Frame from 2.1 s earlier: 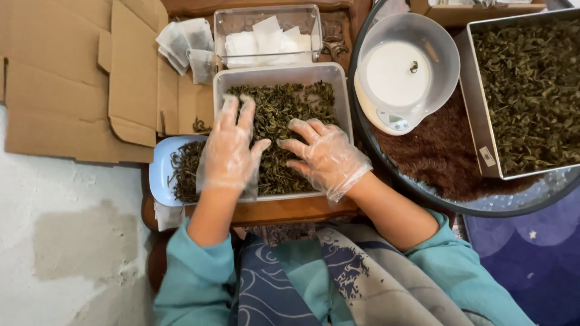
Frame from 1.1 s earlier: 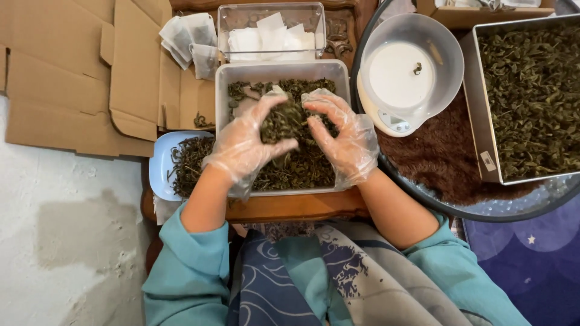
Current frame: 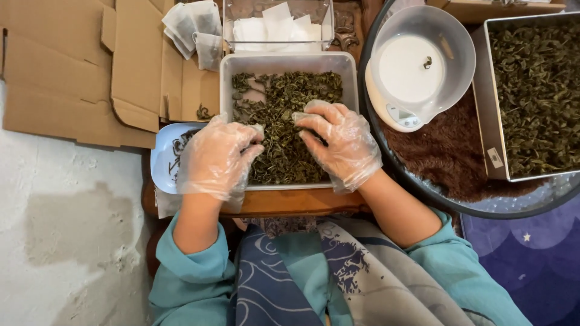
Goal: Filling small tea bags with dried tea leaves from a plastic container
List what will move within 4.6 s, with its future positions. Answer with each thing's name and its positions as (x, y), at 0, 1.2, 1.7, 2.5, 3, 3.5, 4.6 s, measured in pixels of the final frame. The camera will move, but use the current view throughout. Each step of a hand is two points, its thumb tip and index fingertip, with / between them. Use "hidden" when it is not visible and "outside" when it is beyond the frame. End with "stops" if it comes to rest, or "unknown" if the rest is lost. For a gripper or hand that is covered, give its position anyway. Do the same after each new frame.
left hand: (260, 147)/(259, 140) (221, 138)/(219, 135) (196, 151)/(183, 158) (294, 140)/(295, 122) (176, 155)/(192, 136) (191, 152)/(166, 148) (287, 136)/(285, 134)
right hand: (302, 133)/(301, 124) (307, 128)/(308, 127) (302, 161)/(311, 141) (301, 140)/(300, 136) (301, 154)/(314, 147) (303, 142)/(307, 140) (301, 132)/(303, 137)

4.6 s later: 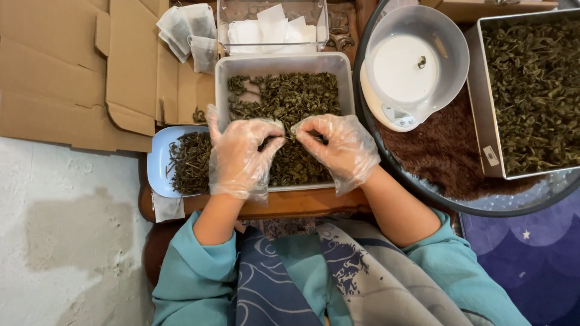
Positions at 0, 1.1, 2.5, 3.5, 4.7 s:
left hand: (283, 137)/(281, 134) (267, 134)/(269, 131) (285, 150)/(277, 122) (286, 151)/(272, 132) (269, 136)/(265, 132)
right hand: (297, 133)/(299, 138) (296, 139)/(298, 137) (301, 153)/(294, 121) (297, 151)/(298, 131) (315, 130)/(309, 126)

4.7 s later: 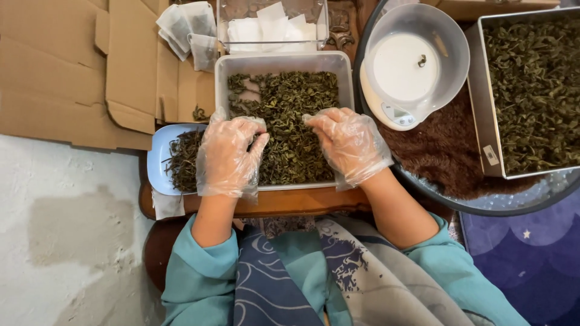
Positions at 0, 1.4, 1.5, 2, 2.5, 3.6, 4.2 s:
left hand: (269, 133)/(265, 129) (272, 131)/(278, 123) (275, 134)/(278, 125) (276, 141)/(272, 137) (277, 136)/(274, 131) stops
right hand: (315, 128)/(309, 124) (319, 120)/(300, 114) (317, 120)/(304, 113) (297, 147)/(297, 134) (314, 139)/(308, 129) (312, 151)/(321, 139) (312, 136)/(313, 131)

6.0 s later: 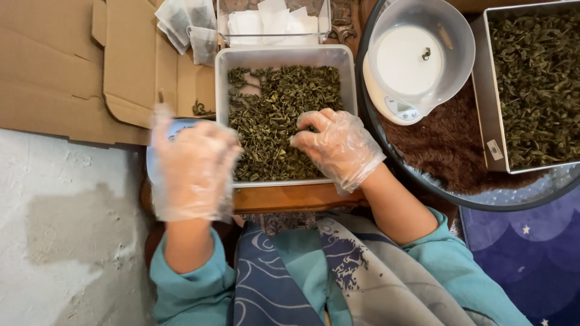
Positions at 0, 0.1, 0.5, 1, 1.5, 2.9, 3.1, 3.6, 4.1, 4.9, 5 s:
dried green tea leaves: (279, 124) (279, 124) (284, 125) (288, 135) (286, 125) (283, 124) (283, 124) (282, 123) (282, 129) (286, 135) (288, 135)
left hand: (218, 147)/(185, 124) (265, 153)/(257, 148) (278, 170)/(261, 135) (278, 151)/(279, 134) (262, 132)/(261, 129) (260, 143)/(248, 136) (264, 150)/(248, 139) (251, 138)/(247, 134) (277, 144)/(274, 140) (282, 143)/(279, 138) (286, 142)/(282, 139)
right hand: (304, 140)/(296, 138) (305, 133)/(299, 132) (299, 145)/(302, 126) (307, 142)/(294, 131) (326, 118)/(317, 120) (306, 137)/(314, 127) (306, 137)/(311, 127) (307, 137)/(311, 125) (288, 151)/(290, 137) (284, 150)/(292, 139) (285, 148)/(292, 141)

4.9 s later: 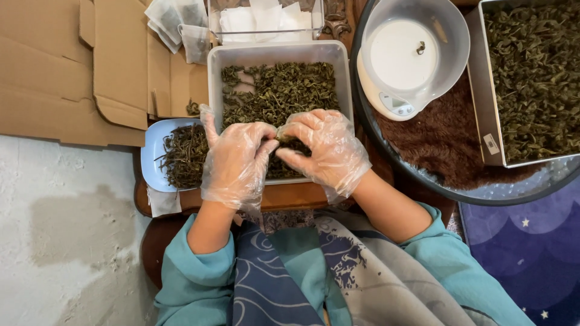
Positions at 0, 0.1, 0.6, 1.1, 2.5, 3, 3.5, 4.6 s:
dried green tea leaves: (279, 134) (281, 134) (281, 132) (273, 124) (281, 131) (274, 123) (275, 123) (281, 128)
left hand: (276, 142)/(273, 138) (279, 142)/(276, 138) (273, 141)/(273, 138) (148, 150)/(162, 175) (279, 138)/(273, 132) (214, 129)/(212, 122) (200, 165)/(157, 148) (276, 139)/(271, 132)
right hand: (278, 149)/(286, 138) (279, 147)/(285, 141) (292, 130)/(293, 133) (301, 139)/(279, 130) (287, 139)/(282, 128) (293, 144)/(296, 136) (290, 147)/(294, 139) (296, 143)/(288, 123)

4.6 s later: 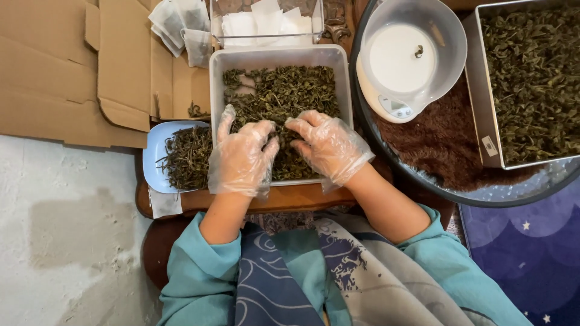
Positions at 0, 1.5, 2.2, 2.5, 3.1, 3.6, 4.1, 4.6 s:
dried green tea leaves: (281, 129) (275, 128) (282, 128) (279, 127) (282, 140) (282, 143) (282, 128) (282, 128)
left hand: (276, 139)/(271, 132) (245, 123)/(246, 113) (262, 139)/(283, 110) (260, 130)/(262, 112) (286, 141)/(286, 131) (290, 143)/(289, 136) (270, 129)/(275, 109) (271, 127)/(272, 119)
right hand: (296, 143)/(288, 123) (290, 153)/(294, 144) (294, 138)/(294, 122) (294, 138)/(296, 122) (296, 134)/(280, 114) (297, 133)/(285, 122) (298, 126)/(292, 118) (302, 122)/(291, 114)

